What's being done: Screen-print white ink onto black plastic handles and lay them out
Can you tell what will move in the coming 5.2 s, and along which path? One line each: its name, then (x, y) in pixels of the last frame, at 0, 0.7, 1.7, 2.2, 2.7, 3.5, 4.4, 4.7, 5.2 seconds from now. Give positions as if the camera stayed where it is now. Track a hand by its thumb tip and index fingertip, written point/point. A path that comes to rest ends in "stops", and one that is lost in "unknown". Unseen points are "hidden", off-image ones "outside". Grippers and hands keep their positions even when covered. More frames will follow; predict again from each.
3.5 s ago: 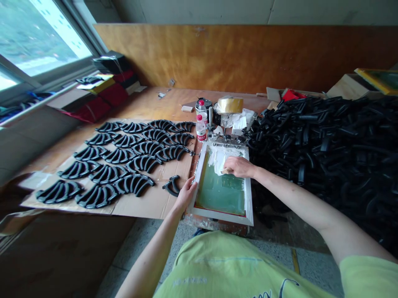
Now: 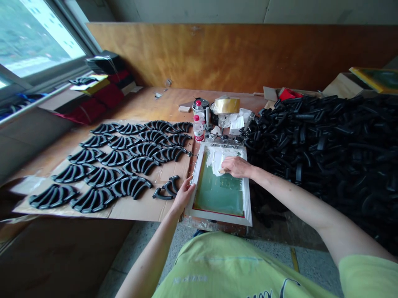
yellow-edged screen printing frame: (221, 184) (226, 177) (231, 142) (231, 142) (225, 172) (222, 183) (239, 143) (241, 139) (241, 139)
small wooden squeegee: (222, 169) (230, 134) (230, 134) (230, 134) (230, 134) (222, 166) (225, 131) stops
curved black plastic handle: hidden hidden hidden (233, 169) hidden hidden (227, 170) (212, 174) (146, 222)
left hand: (196, 184)/(193, 177) (185, 164)/(193, 165) (159, 204)/(166, 209) (173, 169)/(175, 173) (180, 156)/(192, 157) (195, 184)/(193, 176) (181, 136)/(193, 136) (204, 177)/(209, 178) (155, 213)/(164, 218)
right hand: (224, 169)/(224, 171) (239, 136)/(240, 127) (253, 189)/(252, 184) (235, 170)/(230, 167) (249, 161)/(242, 156) (224, 168)/(223, 169) (239, 164)/(238, 159) (222, 177)/(220, 175) (175, 191)/(172, 188)

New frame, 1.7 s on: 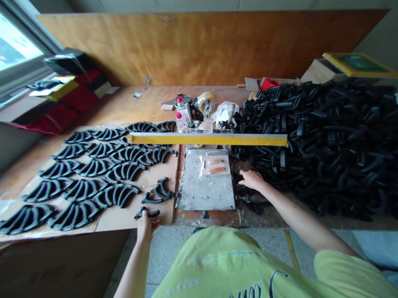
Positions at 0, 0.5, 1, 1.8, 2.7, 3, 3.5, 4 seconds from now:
yellow-edged screen printing frame: (208, 138) (208, 138) (210, 168) (210, 180) (220, 137) (224, 133) stops
small wooden squeegee: (208, 126) (208, 126) (208, 126) (205, 163) (207, 126) stops
curved black plastic handle: (164, 188) (164, 188) (164, 188) (164, 188) (164, 188) (164, 188) (159, 190) (157, 192)
curved black plastic handle: (151, 199) (151, 199) (151, 199) (151, 199) (151, 199) (151, 199) (151, 199) (143, 209)
curved black plastic handle: hidden (215, 164) hidden hidden (210, 165) (194, 172) (135, 229) (124, 227)
left hand: (148, 209)/(156, 212) (156, 171)/(160, 175) (158, 157)/(174, 157) (183, 183)/(180, 176) (156, 136)/(171, 135) (188, 176)/(196, 176) (144, 219)/(155, 222) (156, 213)/(154, 209)
right hand: (242, 181)/(241, 176) (222, 165)/(217, 162) (235, 154)/(228, 150) (211, 164)/(210, 165) (226, 158)/(225, 154) (209, 173)/(207, 172) (164, 193)/(161, 190) (162, 195)/(161, 191)

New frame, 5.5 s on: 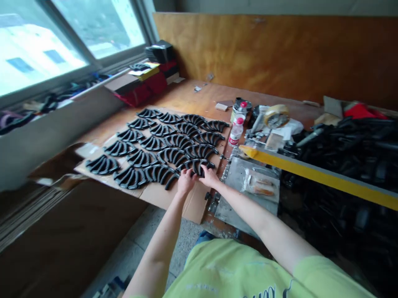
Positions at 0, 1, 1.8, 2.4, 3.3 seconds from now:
yellow-edged screen printing frame: (317, 174) (317, 174) (289, 209) (268, 208) (279, 214)
small wooden squeegee: (274, 142) (274, 142) (274, 142) (268, 174) (272, 173)
curved black plastic handle: (197, 168) (220, 182) stops
curved black plastic handle: (203, 168) (215, 172) stops
curved black plastic handle: (190, 168) (211, 180) stops
curved black plastic handle: (185, 170) (202, 180) stops
curved black plastic handle: (180, 172) (196, 181) stops
left hand: (195, 175)/(192, 170) (222, 179)/(220, 174) (235, 174)/(238, 175) (230, 192)/(226, 184) (233, 193)/(227, 183)
right hand: (199, 180)/(202, 168) (269, 191)/(267, 192) (302, 184)/(295, 179) (269, 170)/(266, 168) (263, 174)/(261, 164)

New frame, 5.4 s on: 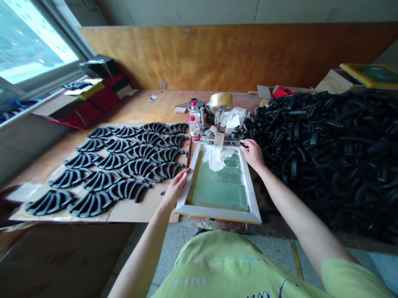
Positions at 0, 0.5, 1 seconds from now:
small wooden squeegee: (219, 141) (215, 168) (217, 164)
left hand: (187, 173)/(190, 169) (193, 182)/(191, 176) (193, 181)/(191, 176)
right hand: (240, 148)/(238, 141) (222, 168)/(220, 170) (221, 163)/(216, 161)

